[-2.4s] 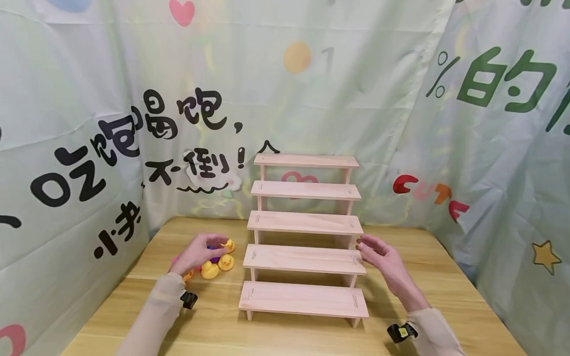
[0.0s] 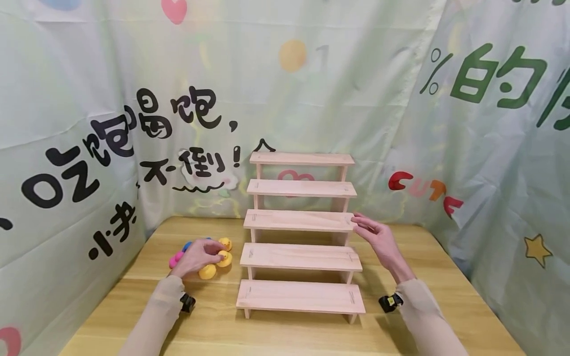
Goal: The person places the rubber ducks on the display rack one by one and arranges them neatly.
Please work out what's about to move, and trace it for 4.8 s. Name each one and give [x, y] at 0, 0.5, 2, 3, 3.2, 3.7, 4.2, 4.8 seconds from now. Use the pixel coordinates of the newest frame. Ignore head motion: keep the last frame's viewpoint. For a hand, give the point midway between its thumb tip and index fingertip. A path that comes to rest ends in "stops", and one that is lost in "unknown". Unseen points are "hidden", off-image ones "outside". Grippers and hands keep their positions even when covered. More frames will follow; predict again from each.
yellow rubber duck: [224, 259] [221, 250] [227, 207] [254, 184] [262, 180] [279, 172] [301, 156] [315, 154]
left hand: [228, 255] [226, 246] [232, 201] [259, 176] [266, 173] [284, 164] [308, 148] [324, 147]

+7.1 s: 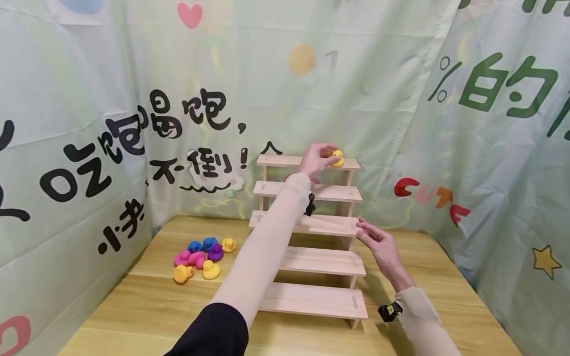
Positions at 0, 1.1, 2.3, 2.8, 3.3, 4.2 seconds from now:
left hand: [345, 153] [345, 154] [342, 150] [330, 153] [312, 171] [270, 203]

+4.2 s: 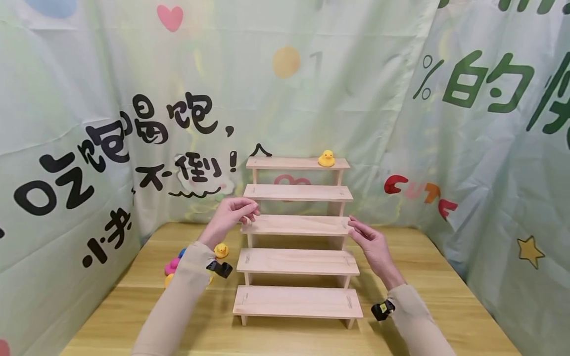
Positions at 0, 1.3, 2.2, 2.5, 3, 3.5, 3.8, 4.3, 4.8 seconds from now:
purple rubber duck: [207, 260] [207, 260] [207, 260] [207, 260] [208, 260] [211, 252] [209, 245] [206, 232] [207, 227]
left hand: [262, 206] [226, 236] [213, 249] [214, 252] [216, 255] [218, 248] [216, 239] [214, 228] [213, 223]

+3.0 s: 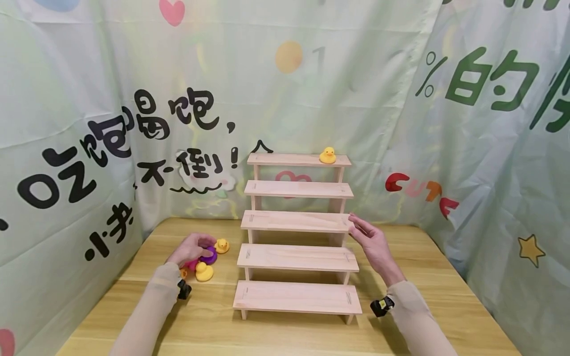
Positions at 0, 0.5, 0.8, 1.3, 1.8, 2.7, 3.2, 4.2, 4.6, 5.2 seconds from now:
purple rubber duck: [208, 255] [212, 248] [210, 240] [207, 227] [208, 222] [227, 194] [238, 180] [257, 169] [264, 168] [280, 156]
left hand: [217, 250] [219, 244] [217, 234] [215, 224] [214, 218] [237, 190] [245, 175] [262, 163] [273, 162] [287, 151]

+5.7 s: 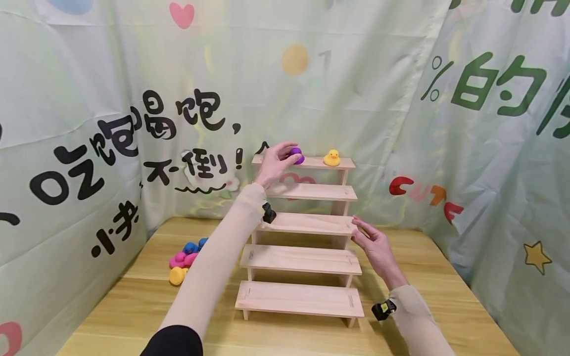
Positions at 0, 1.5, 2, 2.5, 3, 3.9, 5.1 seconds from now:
left hand: [304, 150] [313, 151] [313, 150] [313, 150] [308, 147] [284, 159] [234, 219]

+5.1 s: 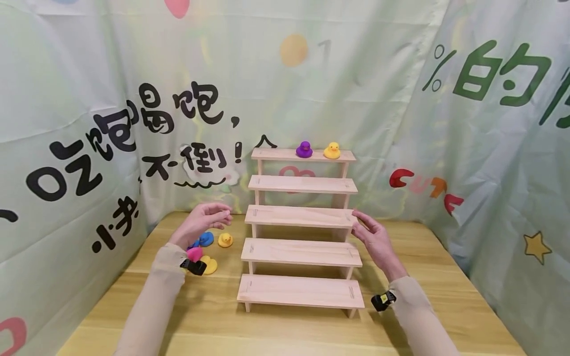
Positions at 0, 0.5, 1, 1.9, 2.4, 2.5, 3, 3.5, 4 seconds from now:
pink rubber duck: [178, 255] [178, 255] [178, 255] [178, 255] [179, 249] [178, 244] [180, 233] [190, 220] [205, 207]
left hand: [234, 213] [220, 225] [202, 238] [187, 253] [185, 244] [184, 240] [187, 227] [198, 216] [213, 203]

